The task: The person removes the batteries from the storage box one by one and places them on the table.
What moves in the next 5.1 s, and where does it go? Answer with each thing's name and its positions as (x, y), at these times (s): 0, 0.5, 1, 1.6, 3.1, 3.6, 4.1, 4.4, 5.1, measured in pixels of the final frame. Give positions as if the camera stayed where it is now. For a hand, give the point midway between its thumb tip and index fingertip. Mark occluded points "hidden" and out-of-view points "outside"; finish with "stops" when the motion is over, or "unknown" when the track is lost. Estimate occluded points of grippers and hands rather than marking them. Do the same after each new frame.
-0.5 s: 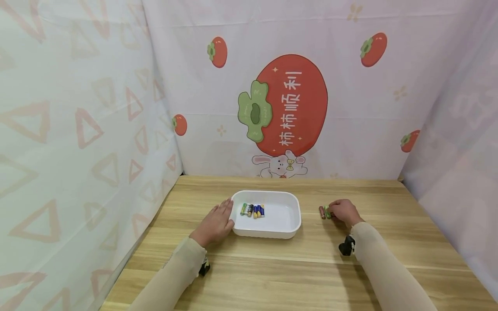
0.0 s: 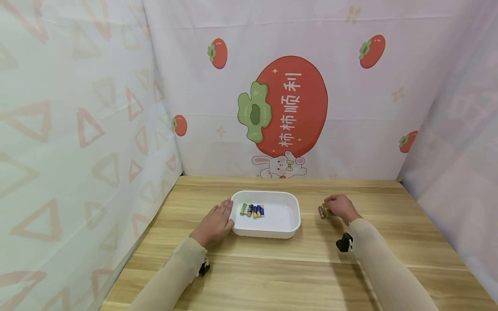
right hand: (325, 204) (315, 197) (302, 190) (285, 192) (267, 204) (265, 208) (263, 211) stops

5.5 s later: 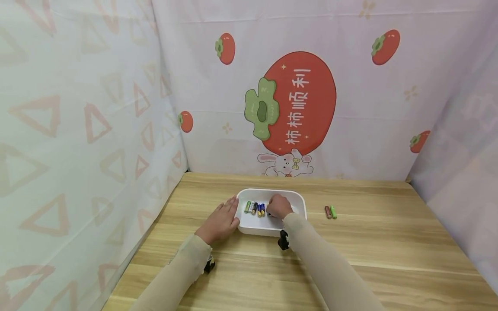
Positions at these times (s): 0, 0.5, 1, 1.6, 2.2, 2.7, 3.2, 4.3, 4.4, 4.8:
blue and gold battery: (269, 210) (269, 210) (270, 210) (270, 209) (268, 207) (270, 206) (270, 206) (274, 205) stops
right hand: (269, 210) (270, 212) (269, 211) (268, 209) (267, 208) (267, 206) (268, 206) (273, 205) stops

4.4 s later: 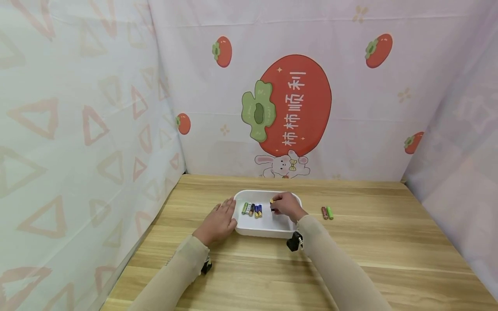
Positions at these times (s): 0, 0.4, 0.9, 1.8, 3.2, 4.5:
blue and gold battery: (272, 206) (274, 205) (277, 203) (286, 202) (302, 201) (321, 204)
right hand: (271, 205) (273, 204) (276, 203) (285, 201) (302, 199) (322, 201)

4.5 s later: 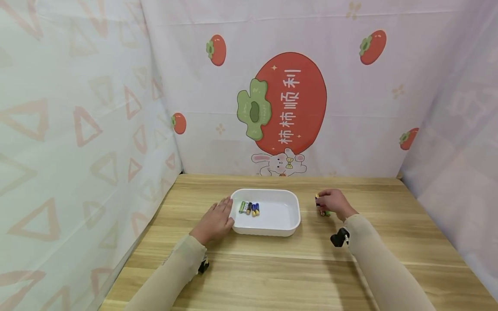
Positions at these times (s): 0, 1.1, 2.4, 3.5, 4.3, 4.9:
blue and gold battery: (317, 201) (329, 205) (332, 207) (333, 209) stops
right hand: (318, 199) (330, 203) (332, 207) (333, 209) (334, 210) (332, 203)

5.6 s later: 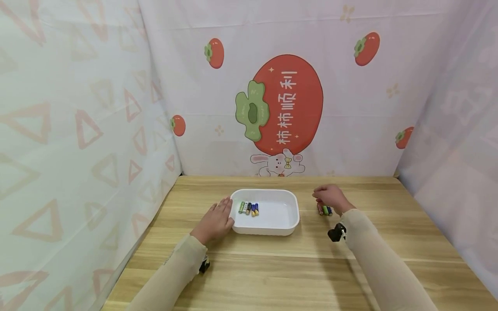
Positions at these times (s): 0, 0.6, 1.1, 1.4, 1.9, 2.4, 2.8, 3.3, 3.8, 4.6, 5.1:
right hand: (315, 193) (300, 192) (291, 194) (284, 194) (274, 195) (268, 197) (264, 199) (260, 202) (257, 203) (257, 207) (255, 207)

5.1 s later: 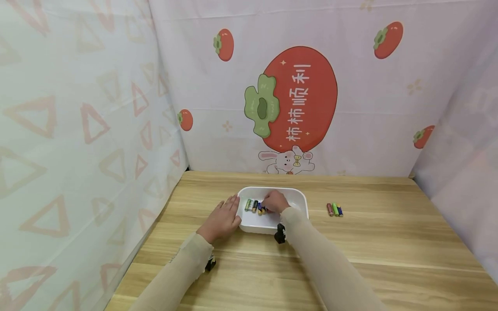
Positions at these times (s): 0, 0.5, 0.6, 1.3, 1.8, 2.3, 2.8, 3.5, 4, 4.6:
blue and gold battery: (264, 208) (265, 209) (265, 209) (267, 206) (266, 205) (267, 204) (268, 204) (272, 203) stops

